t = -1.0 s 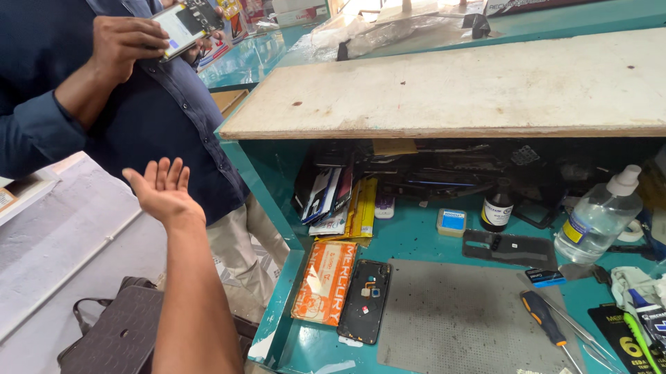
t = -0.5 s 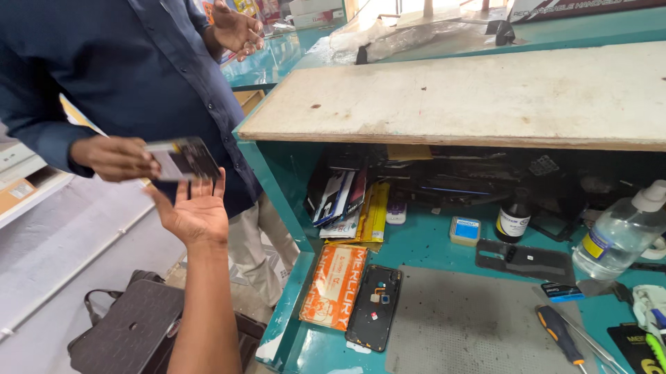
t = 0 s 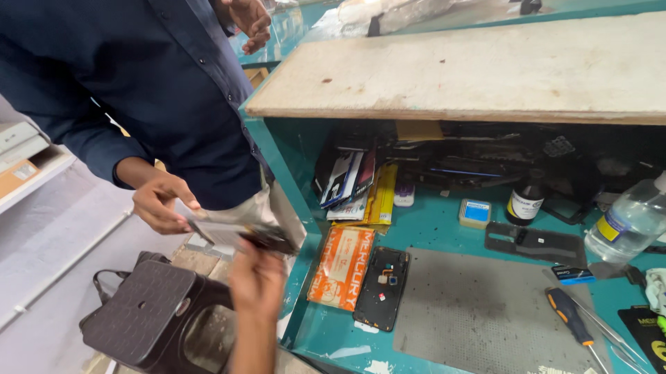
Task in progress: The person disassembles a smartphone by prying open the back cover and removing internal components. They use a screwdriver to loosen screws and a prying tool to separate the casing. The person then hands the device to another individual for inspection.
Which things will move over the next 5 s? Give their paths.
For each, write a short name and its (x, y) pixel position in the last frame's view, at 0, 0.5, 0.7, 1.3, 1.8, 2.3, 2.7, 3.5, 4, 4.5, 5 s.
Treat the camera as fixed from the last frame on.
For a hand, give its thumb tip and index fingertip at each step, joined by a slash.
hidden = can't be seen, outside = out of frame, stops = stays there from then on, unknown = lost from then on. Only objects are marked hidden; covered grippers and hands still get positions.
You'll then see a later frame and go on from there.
black smartphone without back cover: (239, 231) (445, 367) (473, 372) (446, 326) (453, 324) stops
left hand: (250, 233)/(260, 224) outside/(431, 364) (405, 340)/(460, 350) (443, 339)/(455, 321) (451, 349)/(461, 326) (450, 350)/(457, 328) (452, 359)/(454, 336) stops

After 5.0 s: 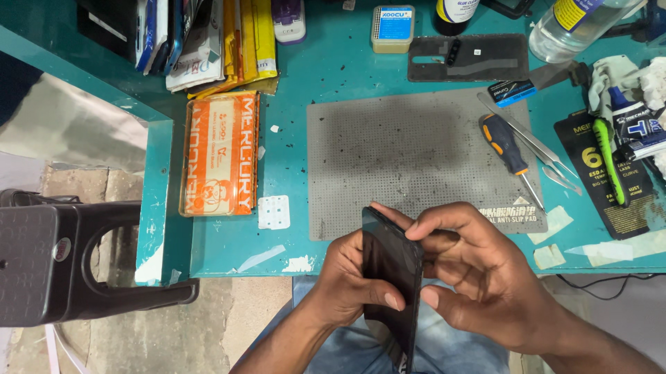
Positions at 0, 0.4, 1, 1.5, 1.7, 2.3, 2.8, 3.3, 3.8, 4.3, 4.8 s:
black smartphone without back cover: (392, 286) (393, 286) (392, 284) (384, 281) (383, 279) (383, 281) (381, 282) stops
left hand: (400, 298)/(401, 252) (400, 301)/(402, 254) (402, 302)/(403, 254) (394, 291)/(397, 246) (388, 290)/(395, 243) (395, 289)/(395, 245) (390, 286)/(394, 241) (388, 286)/(394, 242) (392, 284)/(396, 238) (385, 278)/(399, 231) (381, 279)/(397, 233)
right hand: (429, 302)/(415, 235) (430, 301)/(417, 237) (433, 302)/(416, 238) (426, 308)/(399, 220) (418, 314)/(397, 217) (419, 312)/(399, 218) (416, 311)/(394, 215) (416, 311)/(396, 217) (413, 307)/(393, 216) (407, 304)/(386, 212) (408, 305)/(386, 211)

